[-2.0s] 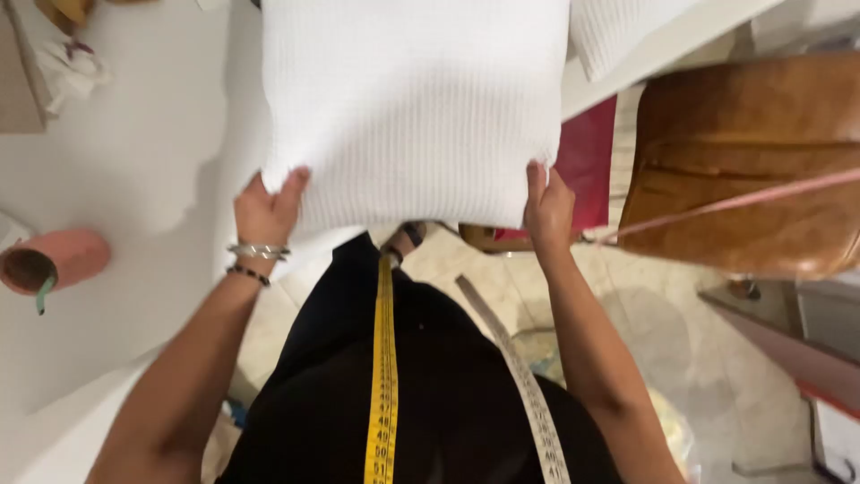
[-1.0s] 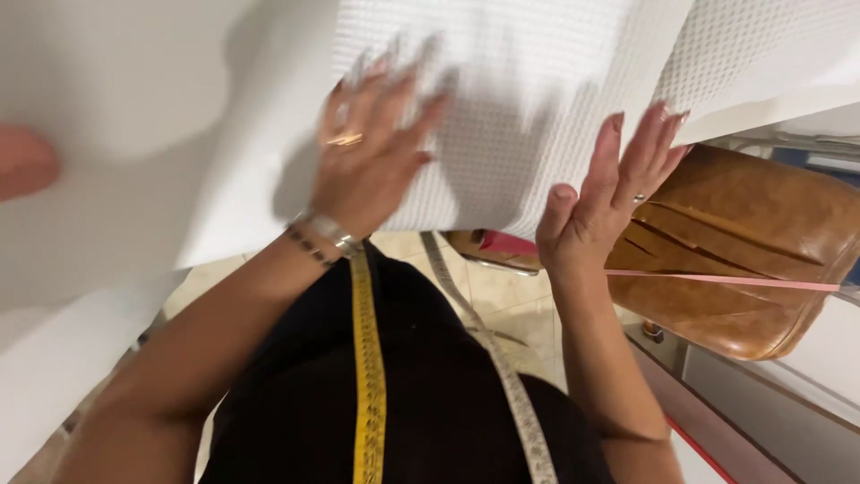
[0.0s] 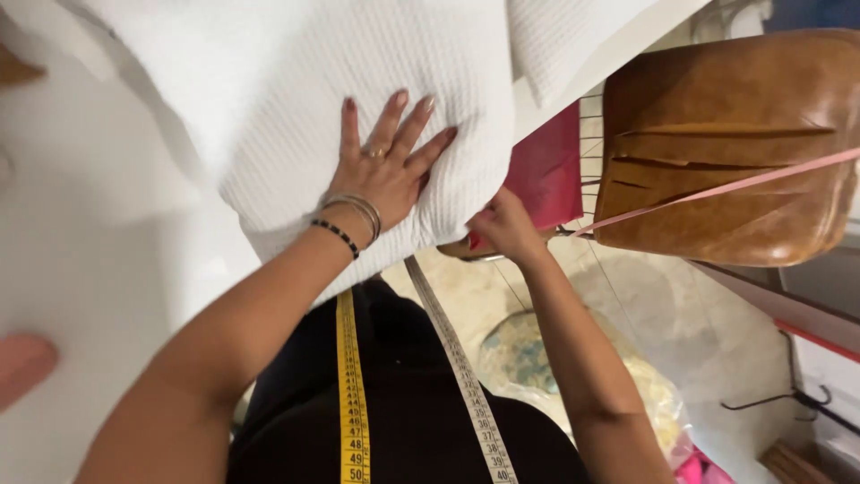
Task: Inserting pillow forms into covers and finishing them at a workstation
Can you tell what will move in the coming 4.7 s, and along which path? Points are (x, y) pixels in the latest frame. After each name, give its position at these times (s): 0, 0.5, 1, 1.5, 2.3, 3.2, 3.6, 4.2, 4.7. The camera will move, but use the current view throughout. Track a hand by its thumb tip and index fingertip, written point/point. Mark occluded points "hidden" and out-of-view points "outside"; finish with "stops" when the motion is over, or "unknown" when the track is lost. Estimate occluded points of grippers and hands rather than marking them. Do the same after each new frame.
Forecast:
white waffle-weave pillow with cream back: (352, 101) (360, 107) outside (335, 159) (335, 154) (332, 147) (312, 137) (319, 147) (293, 160)
left hand: (431, 182)/(450, 129) (386, 219)/(410, 173) (180, 163)/(145, 113) (185, 211)/(151, 151) (407, 230)/(390, 229) (416, 65)/(382, 80) (434, 49)/(411, 75) (421, 66)/(401, 89) (457, 68)/(440, 85)
right hand: (464, 216)/(460, 188) (546, 232)/(553, 198) (497, 132)/(524, 65) (496, 181)/(508, 129) (395, 219)/(382, 181) (409, 116)/(410, 122) (377, 163)/(371, 155) (358, 215)/(347, 207) (400, 286)/(389, 280)

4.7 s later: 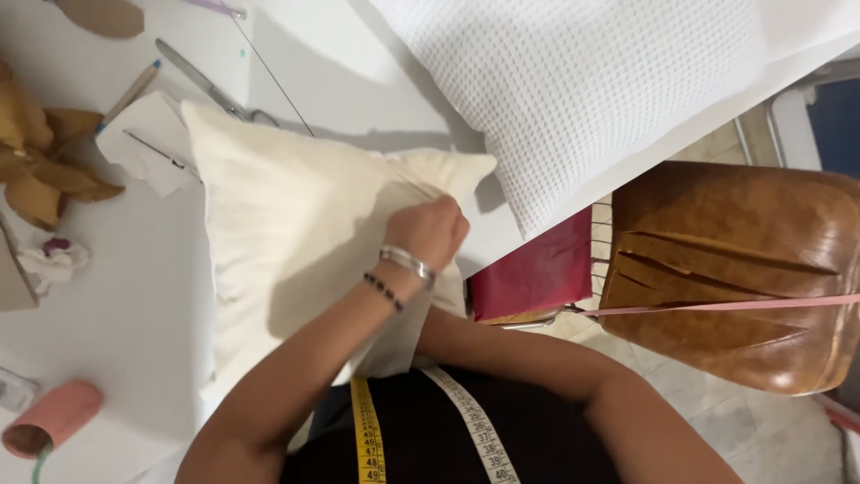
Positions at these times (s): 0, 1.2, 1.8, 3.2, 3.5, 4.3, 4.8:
white waffle-weave pillow with cream back: (325, 253) (340, 268) (329, 270) (321, 246) (322, 249) (324, 257) (330, 244)
left hand: (463, 221)/(449, 227) (419, 394)/(385, 365) (431, 366)/(419, 363) (436, 201)/(424, 200) (421, 209)/(412, 207) (427, 212)/(411, 205) (418, 209)/(411, 203)
right hand: (409, 360)/(401, 351) (424, 356)/(414, 323) (414, 372)/(397, 345) (412, 239)/(401, 212) (447, 166)/(434, 146) (463, 139)/(469, 140) (440, 207)/(442, 191)

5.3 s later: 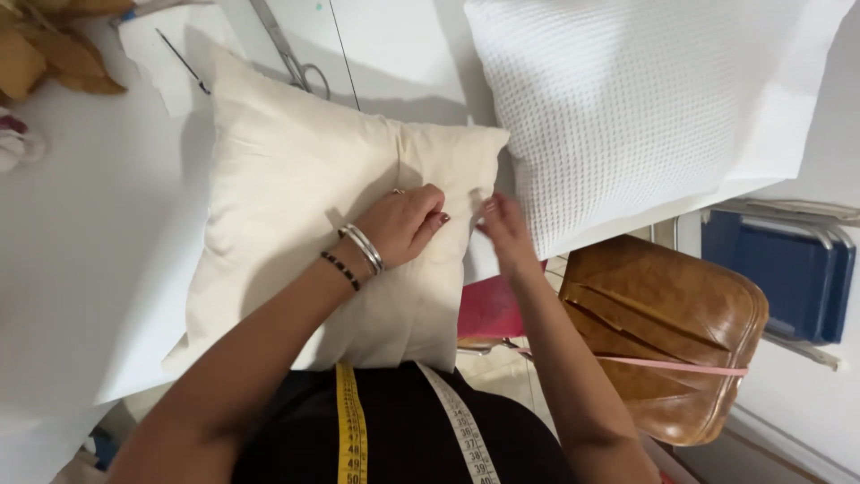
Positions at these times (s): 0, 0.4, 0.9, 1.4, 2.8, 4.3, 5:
white waffle-weave pillow with cream back: (332, 226) (337, 219) (352, 227) (337, 222) (328, 230) (346, 213) (354, 225)
left hand: (444, 220)/(434, 214) (387, 237)/(381, 167) (386, 233)/(378, 162) (380, 240)/(373, 168) (395, 243)/(399, 177) (434, 280)/(409, 222) (413, 250)/(393, 251)
right hand: (490, 204)/(488, 196) (419, 248)/(415, 219) (466, 234)/(477, 224) (441, 182)/(428, 151) (422, 216)/(411, 175) (480, 180)/(482, 151) (401, 238)/(414, 200)

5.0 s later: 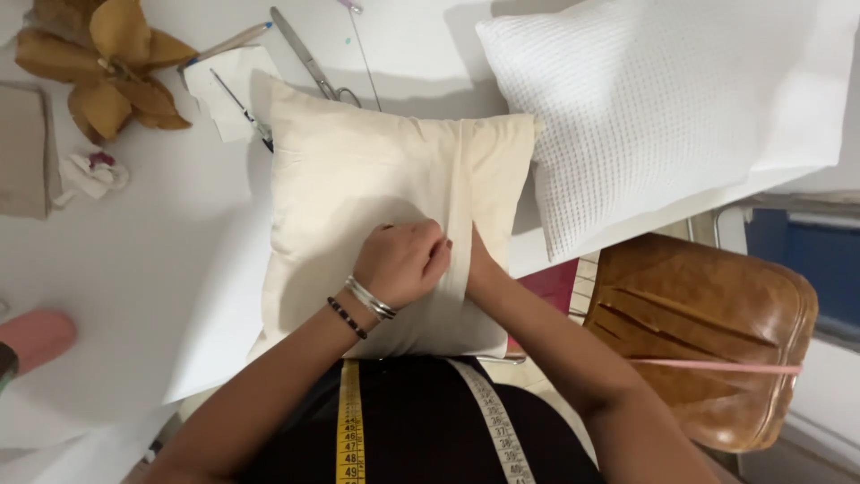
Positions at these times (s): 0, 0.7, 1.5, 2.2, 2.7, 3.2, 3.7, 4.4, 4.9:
white waffle-weave pillow with cream back: (392, 229) (393, 242) (382, 232) (381, 228) (385, 240) (382, 241) (369, 256) (352, 248) (382, 231)
left hand: (447, 248)/(429, 250) (472, 246)/(455, 251) (439, 306)/(445, 286) (462, 303)/(459, 287) (404, 308)/(407, 255) (402, 324)/(404, 259) (222, 325)/(236, 281) (221, 188)/(220, 164) (264, 218)/(270, 215)
right hand: (436, 239)/(446, 205) (440, 232)/(439, 231) (436, 338)/(429, 324) (457, 401)/(447, 385) (435, 343)/(450, 351) (436, 358)/(442, 364) (521, 327)/(508, 302) (495, 213)/(477, 192) (504, 230)/(504, 217)

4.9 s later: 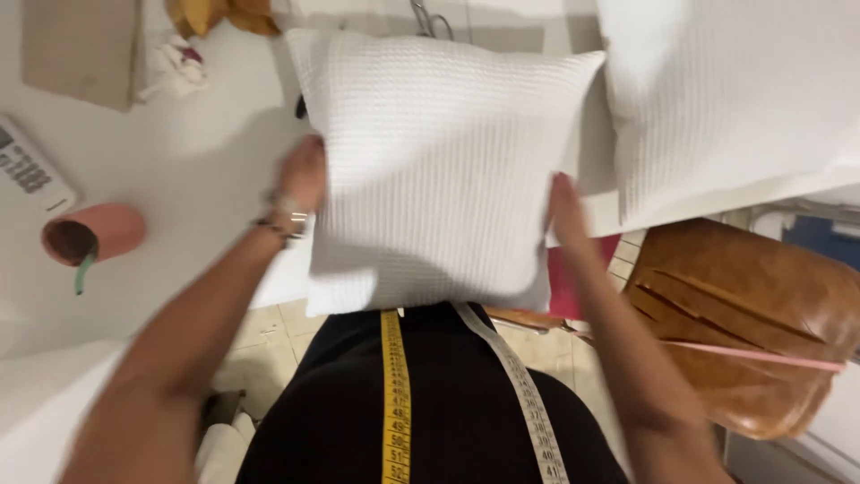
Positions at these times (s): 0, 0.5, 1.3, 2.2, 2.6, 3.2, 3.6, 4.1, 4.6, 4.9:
white waffle-weave pillow with cream back: (437, 175) (427, 178) (437, 177) (410, 156) (398, 164) (427, 165) (425, 142) (437, 169) (447, 182) (434, 170)
left hand: (320, 148)/(323, 147) (259, 128)/(258, 160) (357, 154)/(329, 151) (480, 243)/(483, 186) (299, 243)/(271, 231) (325, 245)/(295, 245) (401, 257)/(387, 289) (322, 167)/(316, 144) (352, 144)/(346, 171) (373, 213)/(357, 207)
right hand: (565, 185)/(564, 174) (623, 191)/(623, 174) (541, 214)/(541, 208) (348, 170)/(313, 133) (366, 22)/outside (437, 31)/(458, 10) (539, 53)/(531, 65) (555, 214)/(557, 231) (532, 207)/(532, 199) (518, 227)/(534, 179)

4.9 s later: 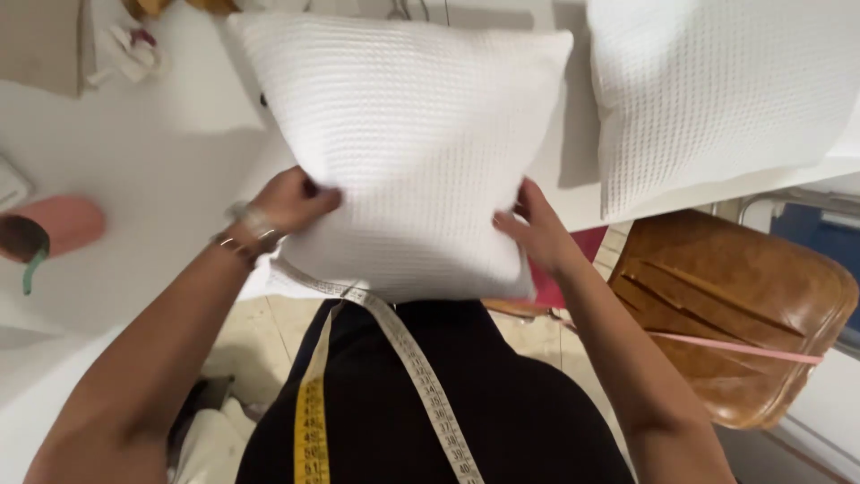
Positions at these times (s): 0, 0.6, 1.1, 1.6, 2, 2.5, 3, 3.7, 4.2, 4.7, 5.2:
white waffle-weave pillow with cream back: (410, 159) (405, 149) (407, 141) (417, 147) (400, 150) (392, 154) (376, 169) (384, 155) (377, 158) (403, 151) (394, 165)
left hand: (343, 203)/(329, 196) (317, 173)/(266, 149) (475, 227)/(502, 196) (416, 246)/(450, 195) (314, 262)/(304, 269) (307, 296)/(293, 311) (294, 266)/(301, 264) (298, 282)/(286, 304) (374, 199)/(362, 136) (402, 204)/(404, 148) (272, 126)/(296, 160)
right hand: (494, 221)/(513, 172) (516, 197)/(535, 172) (475, 258)/(475, 244) (504, 281)/(539, 234) (358, 238)/(323, 167) (377, 225)/(349, 195) (345, 233)/(293, 162) (371, 235)/(335, 155) (423, 214)/(429, 130) (437, 209)/(442, 139) (484, 204)/(483, 181)

